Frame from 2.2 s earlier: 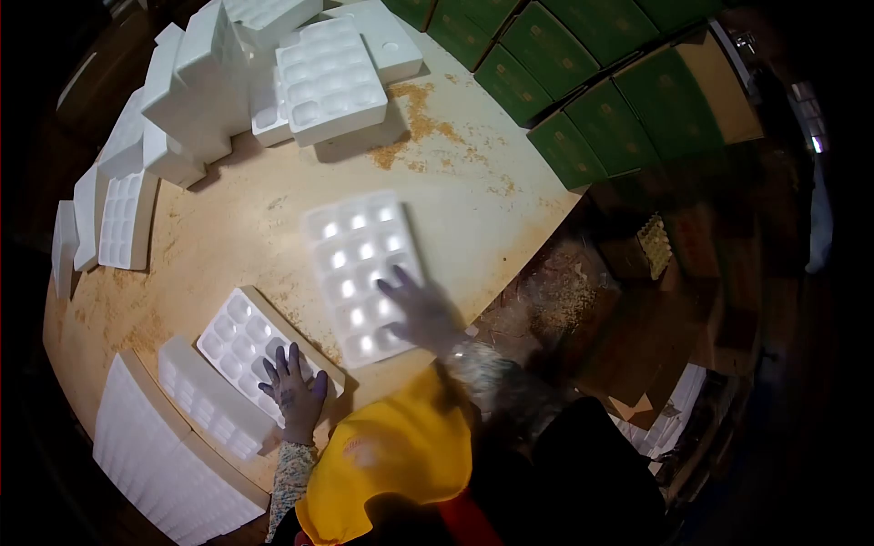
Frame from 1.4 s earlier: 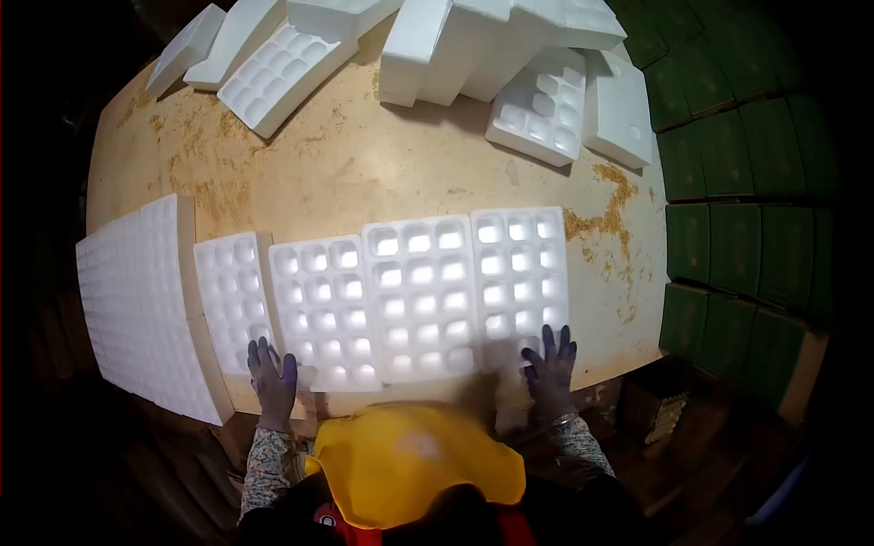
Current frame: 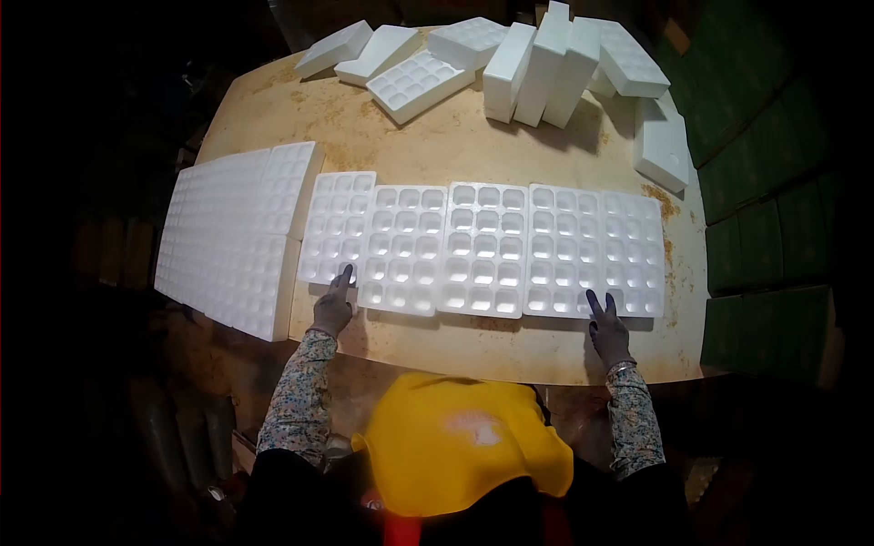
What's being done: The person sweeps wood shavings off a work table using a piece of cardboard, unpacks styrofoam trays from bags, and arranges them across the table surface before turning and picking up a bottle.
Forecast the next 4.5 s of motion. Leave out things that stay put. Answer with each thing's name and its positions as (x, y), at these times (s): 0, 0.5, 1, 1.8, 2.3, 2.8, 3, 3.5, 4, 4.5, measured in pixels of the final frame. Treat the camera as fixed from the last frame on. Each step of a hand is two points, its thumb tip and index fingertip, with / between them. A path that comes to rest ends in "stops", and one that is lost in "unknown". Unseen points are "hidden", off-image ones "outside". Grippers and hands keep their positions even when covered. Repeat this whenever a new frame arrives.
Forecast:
white styrofoam tray: (337, 228) (328, 249) (334, 243) (326, 269) (318, 275) (315, 275) (315, 284) stops
white styrofoam tray: (406, 250) (409, 250) (414, 238) (412, 270) (402, 279) (387, 284) (381, 289) stops
white styrofoam tray: (485, 250) (487, 250) (490, 245) (492, 278) (482, 283) (463, 287) (471, 300) stops
white styrofoam tray: (564, 253) (565, 256) (567, 253) (568, 284) (561, 286) (545, 291) (541, 300) stops
white styrofoam tray: (632, 255) (632, 262) (633, 261) (633, 282) (627, 285) (619, 297) (602, 305) (578, 326) stops
white styrofoam tray: (662, 143) (662, 143) (662, 143) (662, 143) (662, 143) (662, 143) (662, 143) (661, 133) (678, 265) (651, 312)
left hand: (345, 299)/(347, 261) (348, 316)/(354, 288) (366, 301)/(367, 291) (352, 332)/(355, 322) (342, 336)/(345, 325) (334, 337)/(335, 315) (355, 331)/(347, 309) (509, 302)/(510, 280) (613, 205)/(616, 189) (628, 283)/(627, 262)
right hand: (595, 322)/(593, 289) (593, 324)/(592, 306) (593, 324)/(591, 305) (595, 354)/(592, 340) (592, 355)/(590, 340) (593, 351)/(592, 326) (647, 257)/(657, 236) (645, 145)/(657, 131) (708, 290)/(710, 280) (697, 329)/(688, 334)

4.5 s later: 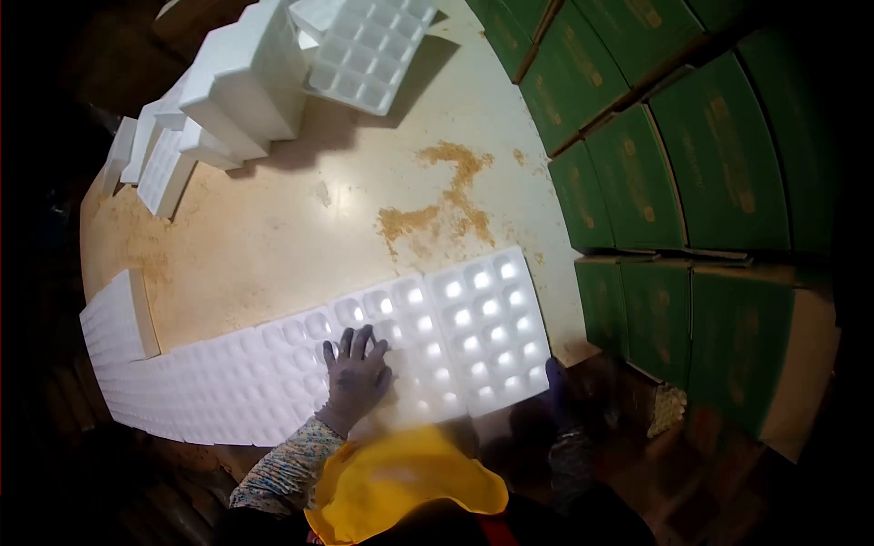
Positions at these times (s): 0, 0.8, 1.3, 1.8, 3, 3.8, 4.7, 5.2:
white styrofoam tray: (371, 52) (421, 66) (476, 139) (465, 126) (499, 130) (474, 129) (482, 135) (435, 147)
white styrofoam tray: (259, 79) (250, 138) (368, 170) (371, 168) (407, 151) (386, 156) (393, 163) (352, 180)
white styrofoam tray: (218, 106) (218, 106) (218, 106) (298, 106) (303, 161) (321, 207) (321, 207) (279, 210)
white styrofoam tray: (202, 141) (202, 141) (202, 141) (202, 141) (202, 141) (202, 141) (232, 227) (207, 246)
white styrofoam tray: (165, 172) (165, 172) (165, 172) (165, 172) (165, 172) (164, 165) (185, 245) (168, 261)
left hand: (388, 370)/(382, 341) (273, 216)/(261, 203) (308, 217)/(325, 185) (254, 145)/(243, 131) (244, 211)/(259, 215) (155, 198)/(144, 189) (217, 296)/(215, 288) (191, 310)/(197, 300)
right hand: (550, 361)/(542, 359) (408, 139)/(404, 105) (495, 215)/(481, 183) (445, 233)/(435, 197) (459, 225)/(464, 208) (448, 229)/(449, 209) (444, 230)/(447, 212) (395, 244)/(396, 226)

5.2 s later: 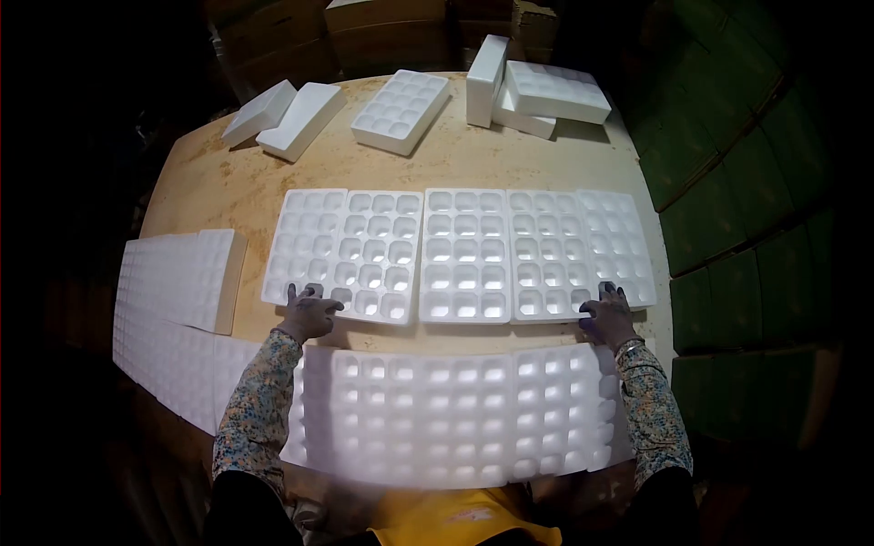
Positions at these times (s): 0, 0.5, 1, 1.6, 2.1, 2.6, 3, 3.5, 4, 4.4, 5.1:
white styrofoam tray: (616, 251) (569, 260) (553, 262) (573, 259) (571, 267) stops
white styrofoam tray: (550, 255) (485, 270) (463, 277) (462, 269) (467, 276) stops
white styrofoam tray: (466, 255) (407, 270) (385, 276) (372, 270) (371, 281) stops
white styrofoam tray: (377, 255) (328, 276) (310, 284) (296, 280) stops
white styrofoam tray: (303, 248) (265, 272) (252, 281) stops
white styrofoam tray: hidden hidden hidden hidden hidden hidden hidden hidden outside outside (744, 331)
left hand: (331, 311)/(340, 304) (290, 331)/(298, 328) (271, 338)/(280, 332) (274, 345)/(274, 327) (324, 399)/(305, 376) unknown
right hand: (581, 319)/(583, 305) (535, 328)/(527, 323) (511, 336)/(506, 333) (512, 347)/(503, 341) (521, 374)/(532, 336) (530, 374)/(542, 344) (532, 373)/(544, 343) (535, 371)/(551, 338) (505, 182)/(477, 147) (505, 308)/(452, 266) (786, 370)/(789, 353)

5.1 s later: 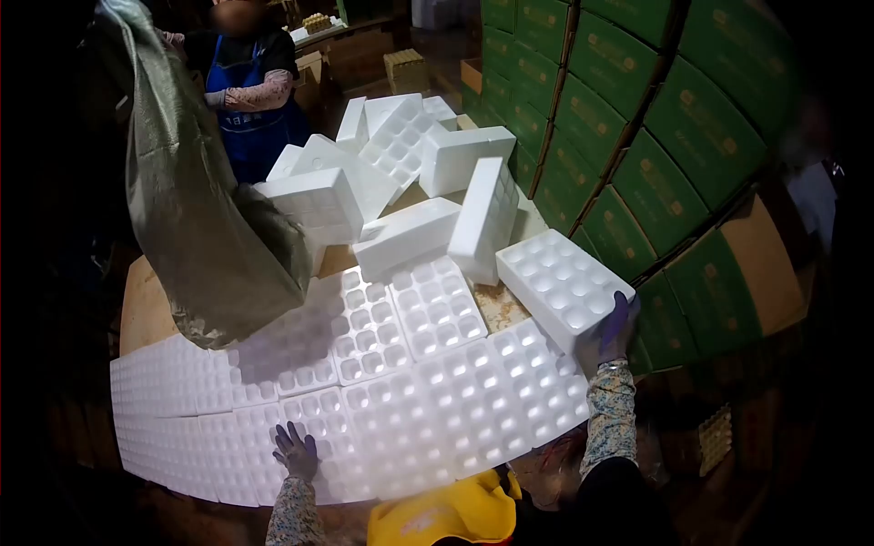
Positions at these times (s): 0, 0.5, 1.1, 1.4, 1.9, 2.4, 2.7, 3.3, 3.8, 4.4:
white styrofoam tray: (563, 284) (547, 255) (517, 266) (500, 274) stops
right hand: (620, 289)/(626, 279) (592, 275)/(609, 272) (558, 274)/(577, 275) (541, 280)/(550, 281) (542, 359)/(566, 335) (535, 363)/(557, 339) (539, 423)/(565, 405) (503, 538)/(517, 530) outside outside

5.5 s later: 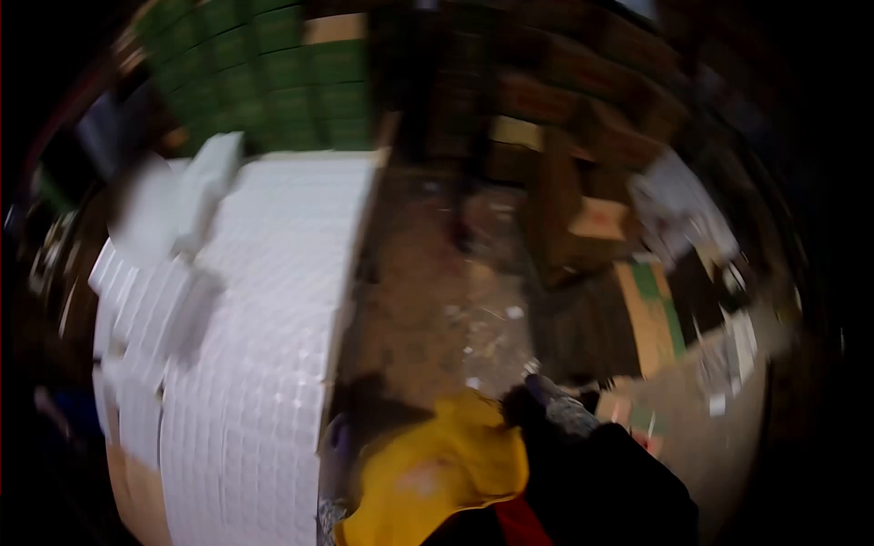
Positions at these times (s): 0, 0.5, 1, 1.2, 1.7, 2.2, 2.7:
left hand: (350, 425)/(351, 416) (454, 390)/(453, 386) (565, 443)/(561, 434) (567, 458)/(566, 448) (589, 513)/(589, 499) outside/(584, 545) outside
right hand: (510, 382)/(508, 381) (559, 503)/(554, 505) (573, 523)/(587, 525) outside outside outside outside

